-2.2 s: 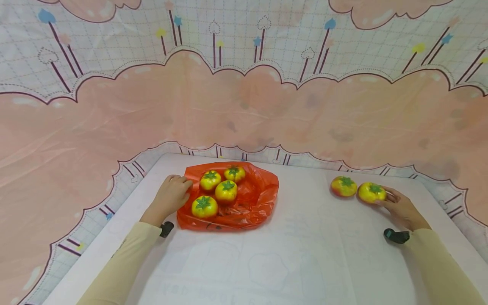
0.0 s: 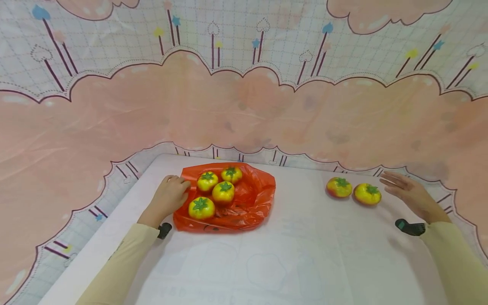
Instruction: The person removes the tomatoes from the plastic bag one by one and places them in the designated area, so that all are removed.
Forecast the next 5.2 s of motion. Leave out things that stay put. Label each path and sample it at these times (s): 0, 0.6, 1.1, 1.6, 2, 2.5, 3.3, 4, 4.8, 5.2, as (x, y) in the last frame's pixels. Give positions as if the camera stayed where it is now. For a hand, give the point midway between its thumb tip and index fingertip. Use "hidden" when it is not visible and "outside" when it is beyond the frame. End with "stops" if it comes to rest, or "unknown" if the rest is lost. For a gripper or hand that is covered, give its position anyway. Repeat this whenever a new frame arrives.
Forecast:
right hand: (378, 179) (345, 170) (314, 167) (282, 169) (259, 173) (241, 172) (226, 179) (224, 185) (225, 189) (224, 190)

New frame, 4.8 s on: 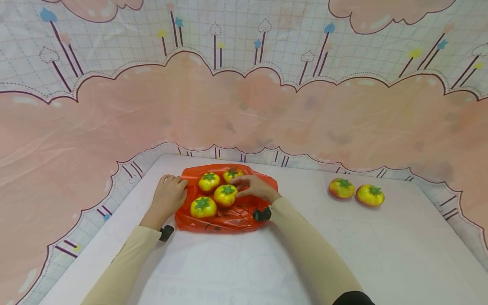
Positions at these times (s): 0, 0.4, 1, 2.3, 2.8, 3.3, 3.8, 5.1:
yellow-red tomato: (226, 196) (225, 195) (225, 195) (225, 194) (227, 195) (229, 195) (232, 190) (252, 177)
right hand: (227, 189) (226, 190) (223, 190) (222, 192) (225, 191) (228, 190) (232, 186) (251, 173)

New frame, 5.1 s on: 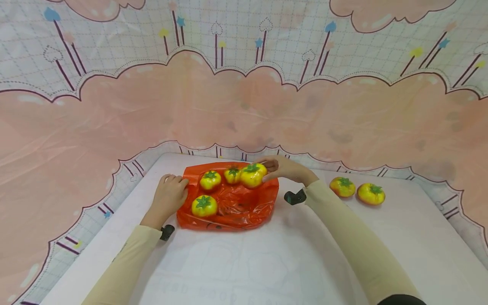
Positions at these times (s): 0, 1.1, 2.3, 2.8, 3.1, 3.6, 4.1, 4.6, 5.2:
yellow-red tomato: (253, 175) (299, 172) (363, 189) (366, 197) (365, 200) (365, 205) (362, 205) stops
right hand: (252, 172) (297, 169) (361, 187) (366, 196) (365, 199) (365, 203) (366, 206) stops

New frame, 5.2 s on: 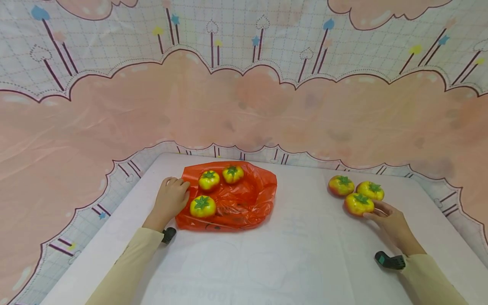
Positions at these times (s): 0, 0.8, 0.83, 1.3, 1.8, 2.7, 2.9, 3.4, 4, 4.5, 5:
right hand: (362, 206) (363, 205) (363, 205) (364, 205) (366, 206) (379, 201) (381, 197) (370, 186) (336, 175) (305, 169) (272, 168)

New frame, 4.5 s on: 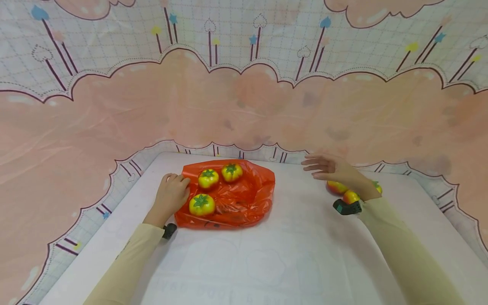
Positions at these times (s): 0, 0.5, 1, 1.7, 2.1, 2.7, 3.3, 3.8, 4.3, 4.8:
right hand: (302, 167) (271, 166) (245, 168) (217, 174) (210, 181) (202, 189) (200, 194) (201, 198) (199, 201) (204, 198)

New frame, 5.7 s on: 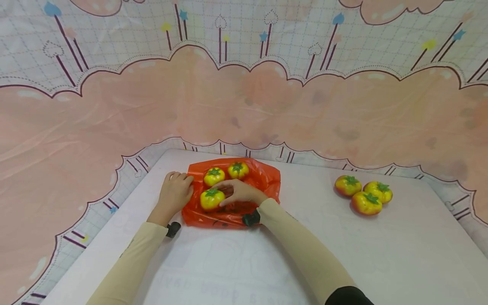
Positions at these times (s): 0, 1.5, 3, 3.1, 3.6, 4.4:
yellow-red tomato: (212, 199) (214, 199) (223, 186) (225, 185) (234, 179) (252, 176)
right hand: (211, 196) (213, 195) (223, 183) (224, 182) (233, 176) (250, 173)

